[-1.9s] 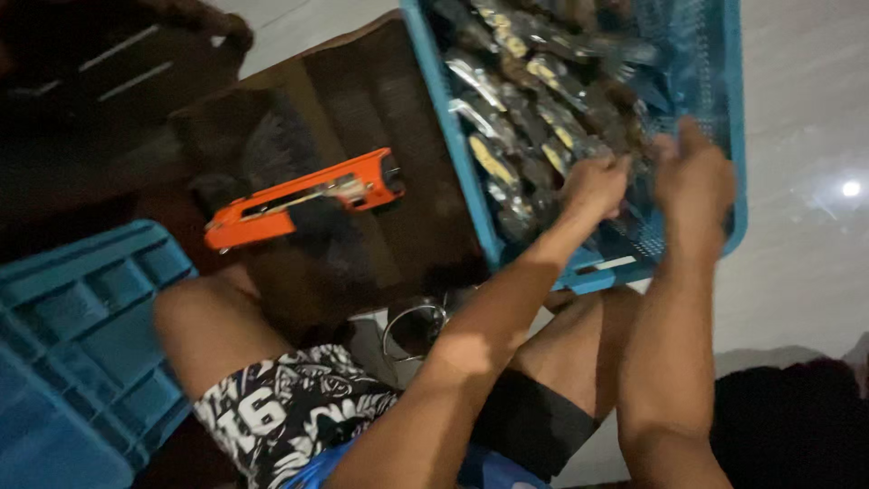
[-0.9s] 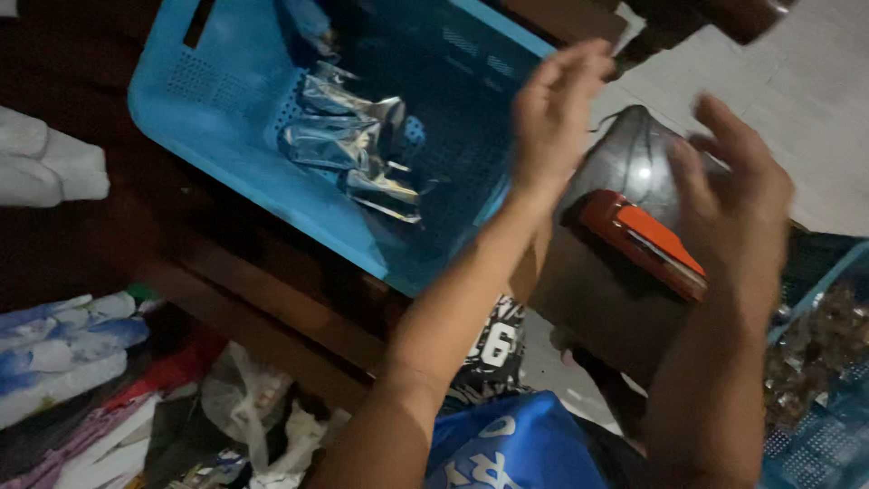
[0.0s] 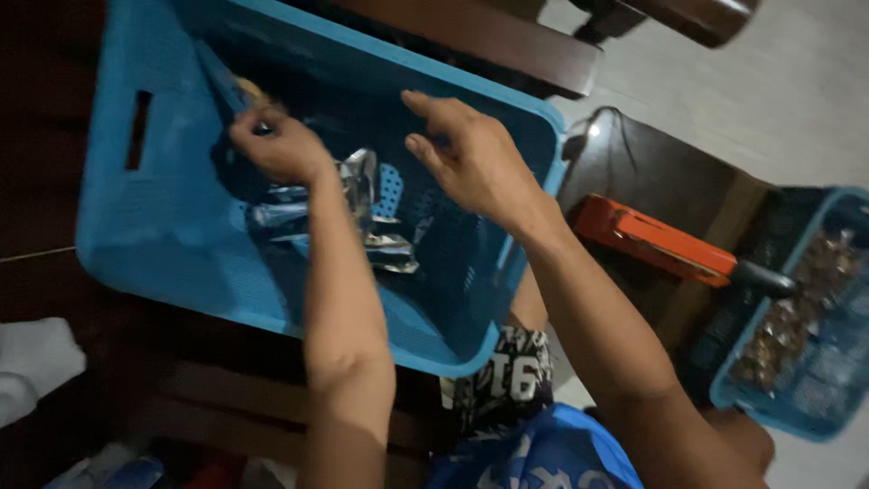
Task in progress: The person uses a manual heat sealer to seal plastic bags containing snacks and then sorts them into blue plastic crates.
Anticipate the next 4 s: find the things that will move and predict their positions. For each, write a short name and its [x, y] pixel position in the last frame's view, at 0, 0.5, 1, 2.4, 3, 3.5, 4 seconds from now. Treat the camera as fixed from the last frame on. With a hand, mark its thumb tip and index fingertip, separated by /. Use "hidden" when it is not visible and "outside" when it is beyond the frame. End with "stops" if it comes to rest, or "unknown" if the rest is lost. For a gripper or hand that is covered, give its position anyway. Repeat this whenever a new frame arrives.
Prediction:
clear and silver snack pouch: [242, 92] [356, 108] [635, 213] [638, 294] stops
left hand: [268, 106]/[252, 107] [335, 173]/[325, 166] [675, 218]/[655, 185] [710, 301]/[698, 306] [710, 302]/[696, 313] [705, 304]/[693, 313] [709, 310]/[696, 318]
right hand: [413, 149]/[410, 99] [494, 199]/[524, 88] [736, 275]/[754, 207] [783, 266]/[812, 255] [778, 269]/[808, 263] [771, 274]/[801, 270] [776, 274]/[808, 269]

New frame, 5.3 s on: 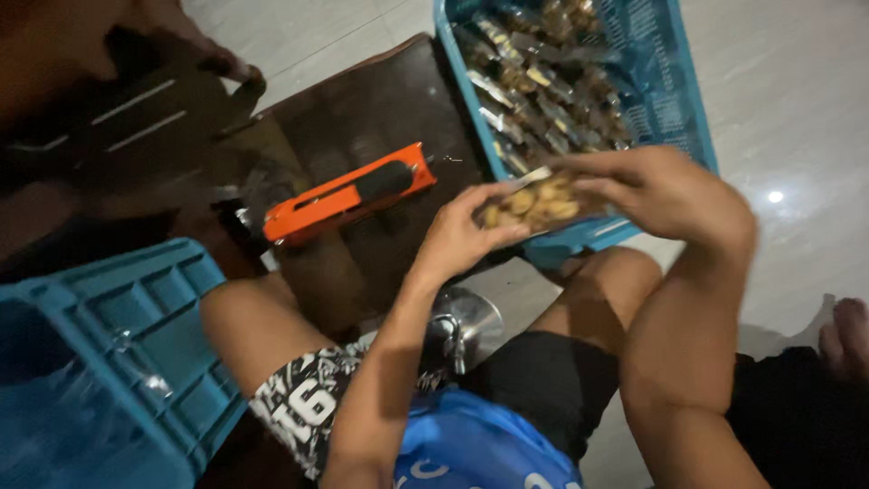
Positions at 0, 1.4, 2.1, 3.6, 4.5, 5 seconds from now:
clear and silver snack pouch: [536, 204] outside hidden hidden hidden hidden
clear and silver snack pouch: [135, 344] [135, 344] [135, 344] [135, 344] [147, 357] [79, 405]
left hand: [520, 231]/[507, 188] outside outside outside outside outside
right hand: [575, 196]/[550, 175] outside outside [41, 387]/[30, 365] [178, 371]/[165, 328] [113, 412]/[113, 387]

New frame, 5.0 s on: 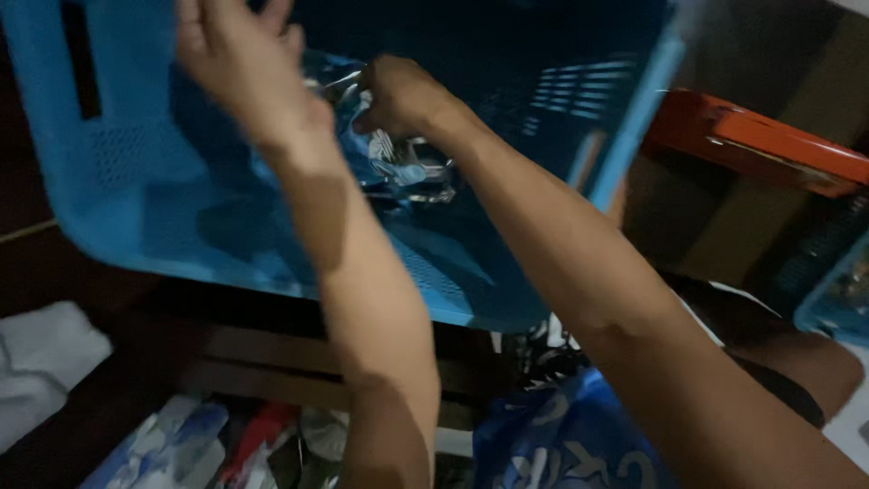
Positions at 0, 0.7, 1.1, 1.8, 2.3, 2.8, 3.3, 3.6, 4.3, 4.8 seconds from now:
orange heat sealer: [760, 143] [760, 143] [760, 143] [751, 152] [723, 147] [723, 143] [726, 144] [731, 144] [728, 147] [767, 156]
clear and silver snack pouch: [346, 92] outside outside [756, 242] [753, 234] [761, 234] [752, 232] [749, 231] [746, 231] [754, 269]
left hand: [196, 2]/outside [773, 263]/outside outside [774, 253]/[756, 231] [775, 235]/[756, 220] [782, 239]/[762, 217] [775, 239]/[755, 216] [770, 237]/[749, 218] [763, 237]/[751, 220] [766, 284]/[752, 262]
right hand: [363, 132]/[362, 98] outside outside outside outside outside outside outside [865, 176]/outside outside

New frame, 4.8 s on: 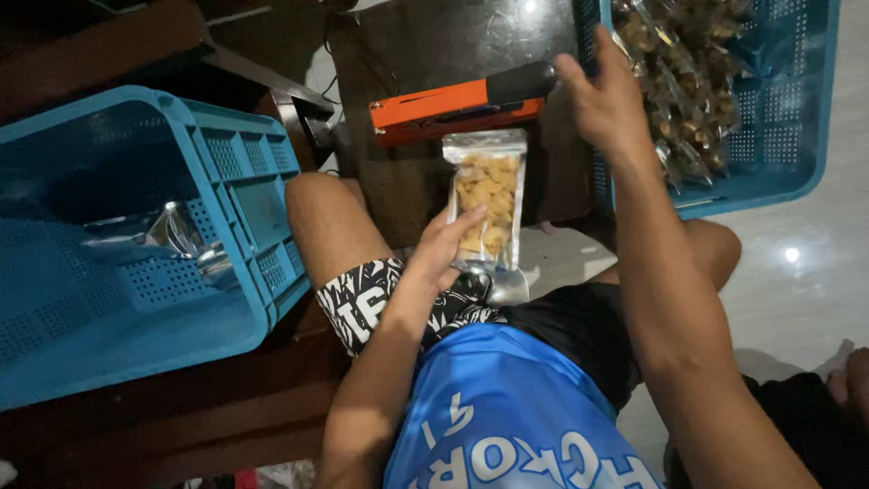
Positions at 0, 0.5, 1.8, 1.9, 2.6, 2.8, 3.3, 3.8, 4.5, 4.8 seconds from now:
clear and silver snack pouch: [486, 200] [513, 214] [809, 162] [849, 154] [746, 154] [727, 160] hidden hidden hidden hidden
clear and silver snack pouch: [212, 262] [212, 262] [212, 262] [212, 262] [212, 262] [212, 262] [212, 262] [212, 262] [212, 262] [247, 255]
left hand: [482, 209]/[487, 194] [506, 238]/[509, 205] [727, 166]/[693, 175] [724, 165]/[693, 173] [726, 167]/[702, 177] [737, 165]/[718, 186] [684, 83]/[662, 115] [358, 91]/[362, 75] [71, 195]/[103, 219] [113, 220]/[122, 235]
right hand: [561, 61]/[603, 18] [537, 164]/[534, 124] [838, 183]/[842, 168] outside [767, 155]/[760, 160] [738, 156]/[740, 168] [748, 119]/[754, 105] [345, 110]/[336, 63] [174, 234]/[183, 210] [265, 242]/[271, 229]

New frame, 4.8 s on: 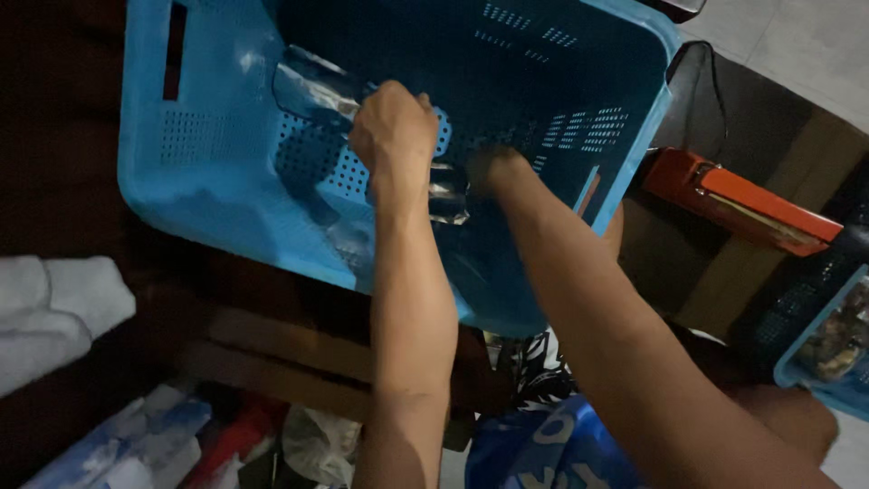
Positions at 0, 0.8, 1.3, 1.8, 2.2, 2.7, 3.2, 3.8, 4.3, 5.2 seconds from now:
orange heat sealer: [747, 204] [747, 204] [747, 204] [747, 204] [747, 204] [747, 204] [748, 204] [730, 194] stops
clear and silver snack pouch: [447, 193] [443, 170] [703, 174] outside outside [816, 324] [754, 281] [743, 273] [736, 275] [733, 273]
left hand: [424, 97]/[407, 114] [424, 48]/[410, 66] [646, 319]/[670, 108] [867, 255]/[855, 200] outside [821, 329]/[791, 332] [768, 281]/[750, 278] [754, 276]/[738, 274] [750, 277]/[730, 277] [744, 275]/[730, 274]
right hand: [474, 193]/[480, 182] [443, 148]/[429, 128] [816, 68]/outside outside outside outside outside [840, 240]/outside [833, 239]/outside [812, 236]/[860, 229]

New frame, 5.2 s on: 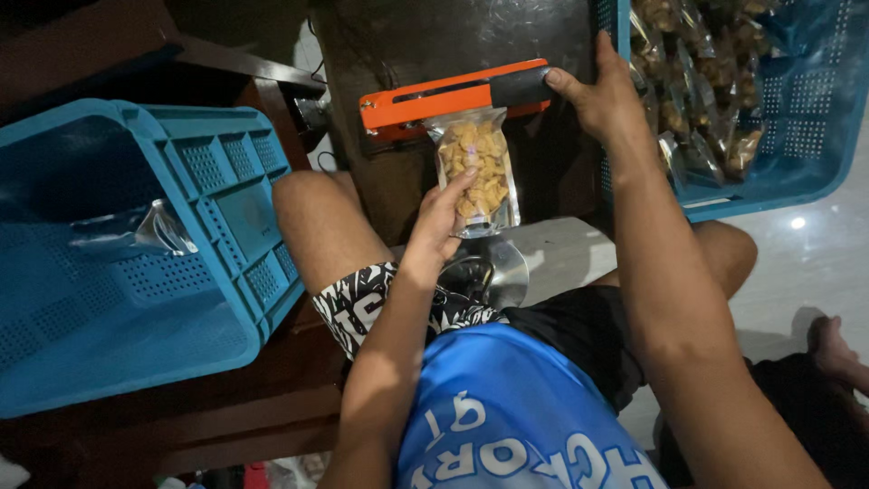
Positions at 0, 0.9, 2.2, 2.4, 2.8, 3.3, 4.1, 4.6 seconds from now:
orange heat sealer: [455, 101] [465, 86] [464, 89] [463, 90] [465, 89] [468, 95] [457, 103] [457, 103]
clear and silver snack pouch: [475, 173] [490, 201] [491, 160] [492, 160] [491, 163] [492, 193] [598, 219] outside
left hand: [471, 172]/[485, 170] [487, 203]/[501, 204] [488, 156]/[500, 162] [489, 157]/[501, 163] [488, 158]/[500, 159] [492, 198]/[503, 198] [579, 261]/[584, 208] [764, 124]/[747, 139]
right hand: [547, 80]/[608, 32] [586, 90]/[614, 57] [563, 62]/[611, 26] [562, 62]/[611, 28] [565, 62]/[616, 26] [582, 60]/[648, 4] [663, 184]/[641, 158] outside

